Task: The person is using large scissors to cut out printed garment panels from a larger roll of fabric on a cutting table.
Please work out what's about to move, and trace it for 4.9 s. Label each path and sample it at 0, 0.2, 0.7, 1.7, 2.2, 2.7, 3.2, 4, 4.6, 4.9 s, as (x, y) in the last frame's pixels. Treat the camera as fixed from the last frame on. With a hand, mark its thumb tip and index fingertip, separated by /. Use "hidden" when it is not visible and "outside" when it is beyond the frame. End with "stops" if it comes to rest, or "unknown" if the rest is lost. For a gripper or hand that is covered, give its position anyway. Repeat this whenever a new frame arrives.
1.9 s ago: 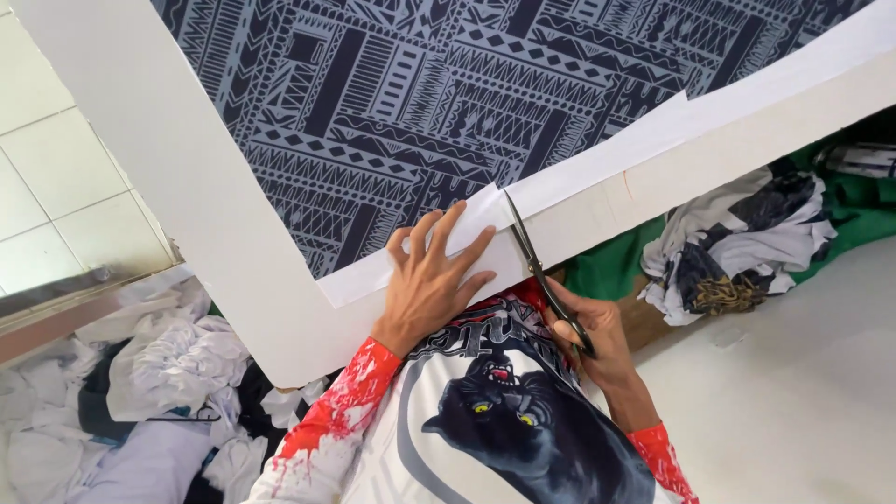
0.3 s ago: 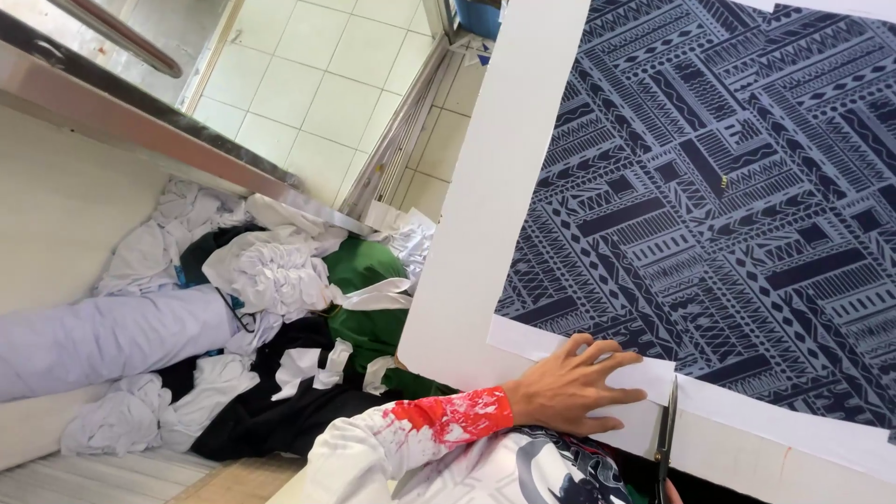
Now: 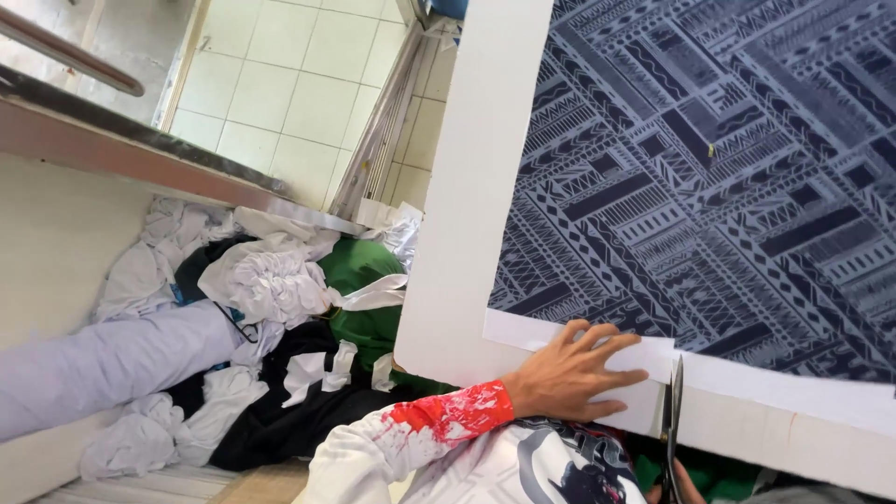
large black-handled scissors: (671, 431) (666, 434) (663, 408) (667, 390) (673, 373) (679, 353) (683, 330) (697, 287) (697, 261) (705, 241)
left hand: (624, 408)/(645, 374) (618, 398)/(638, 367) (629, 394)/(654, 368) (634, 392)/(653, 368) (637, 391)/(654, 367) stops
right hand: (671, 478)/(673, 437) (674, 484)/(646, 447) (656, 468)/(665, 430) (653, 449)/(671, 416) (657, 430)/(677, 398) (665, 411)/(684, 381) (671, 387)/(688, 356) (693, 338)/(701, 312) (694, 310)/(701, 287) (707, 282)/(706, 262)

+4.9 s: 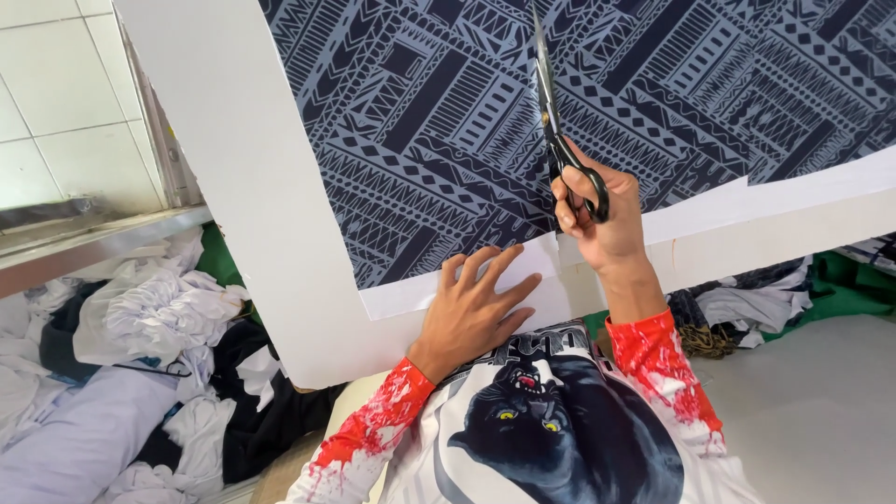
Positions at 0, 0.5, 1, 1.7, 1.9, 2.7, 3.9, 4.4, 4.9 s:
large black-handled scissors: (549, 120) (544, 88) (542, 55) (533, 26) (536, 13) outside outside outside outside
right hand: (564, 171)/(559, 141) (559, 136)/(552, 112) (558, 103)/(551, 84) (544, 73)/(542, 50) (555, 55)/(544, 43) outside/(541, 3) outside outside outside

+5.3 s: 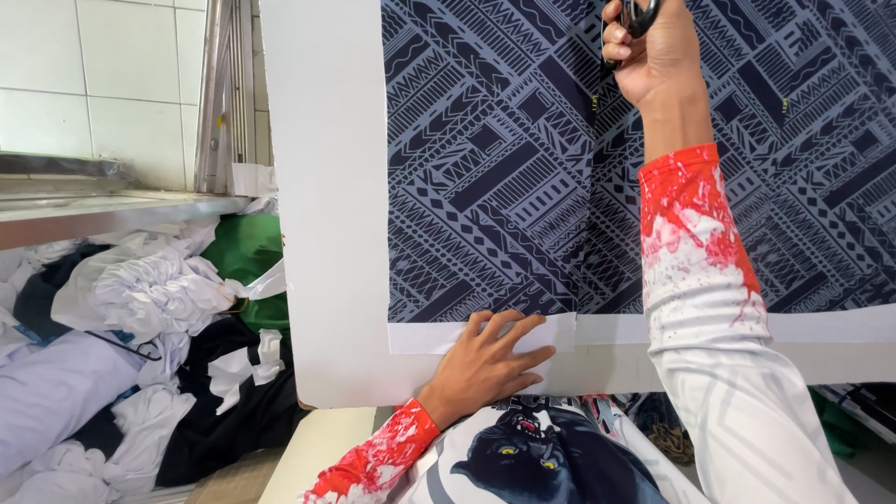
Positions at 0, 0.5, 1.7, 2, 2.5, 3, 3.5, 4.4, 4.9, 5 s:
large black-handled scissors: (633, 14) outside outside (617, 70) (668, 259) (577, 384) (584, 428) (595, 426) (578, 398) (580, 386)
navy patterned fabric panel: (490, 112) (490, 112) (497, 124) (464, 114) (324, 68) (237, 81) stops
left hand: (540, 376)/(551, 350) (539, 379)/(548, 352) (495, 306)/(476, 287) (380, 315)/(381, 301) (360, 148)/(341, 108) (417, 269)/(415, 250) (418, 242)/(390, 212) (560, 366)/(568, 338) (548, 400)/(561, 337) (538, 390)/(562, 334)
right hand: outside outside outside (621, 142)/(616, 90) (665, 275)/(629, 296) (555, 423)/(576, 394) (580, 484)/(590, 439) (599, 486)/(600, 432) (580, 459)/(577, 416) (574, 442)/(581, 400)

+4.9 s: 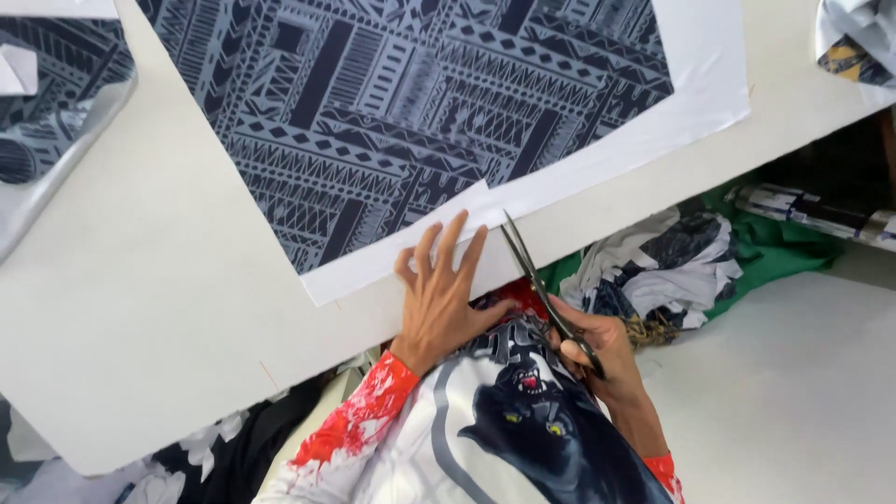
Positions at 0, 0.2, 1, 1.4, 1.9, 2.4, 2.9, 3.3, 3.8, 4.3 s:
large black-handled scissors: (540, 288) (540, 277) (522, 255) (519, 244) (513, 231) (505, 207) (499, 187) (489, 171) (480, 152) (467, 128)
left hand: (510, 304)/(485, 233) (500, 299)/(487, 230) (486, 291)/(490, 231) stops
right hand: (562, 347)/(550, 307) (553, 333)/(549, 290) (537, 321)/(536, 275) (531, 306)/(532, 263) (528, 291)/(528, 251) (523, 263)/(520, 222) (518, 237)/(510, 200) (508, 226)/(504, 190) (499, 206)/(496, 169) (487, 179)/(482, 147)

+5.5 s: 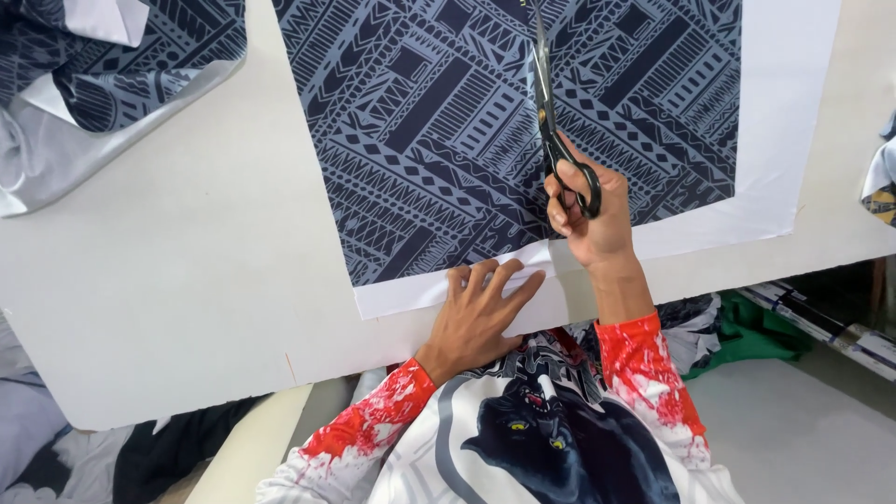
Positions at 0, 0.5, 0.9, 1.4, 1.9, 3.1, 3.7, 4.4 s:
large black-handled scissors: (547, 120) (541, 96) (536, 60) (538, 26) outside outside outside outside
right hand: (559, 163)/(552, 135) (554, 143)/(550, 115) (544, 106)/(541, 74) (552, 60)/(540, 40) (551, 22)/(543, 30) outside outside outside

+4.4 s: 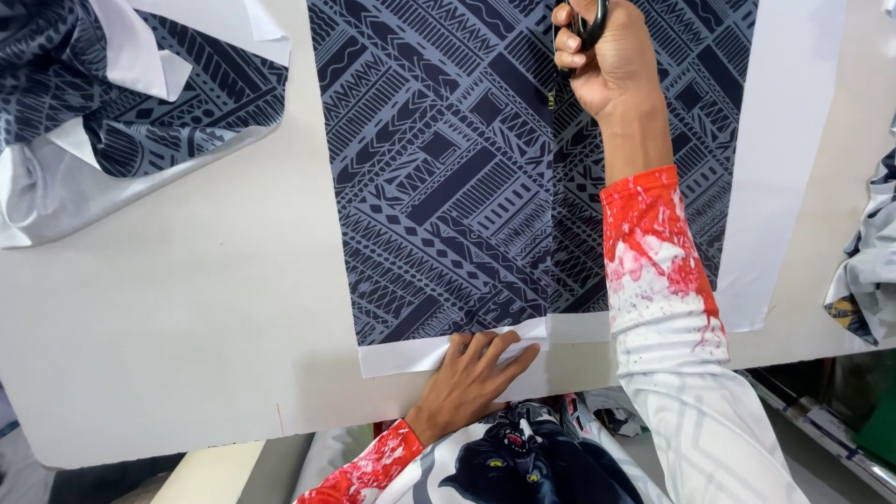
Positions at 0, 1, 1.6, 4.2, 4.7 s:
large black-handled scissors: (588, 20) outside outside (713, 271) (694, 275)
left hand: (508, 403)/(531, 347) (502, 401)/(529, 347) (505, 377)/(529, 350) outside/(811, 465) (692, 451)/(634, 418)
right hand: (568, 4)/(586, 6) outside outside (674, 316)/(716, 275) (650, 329)/(693, 289)

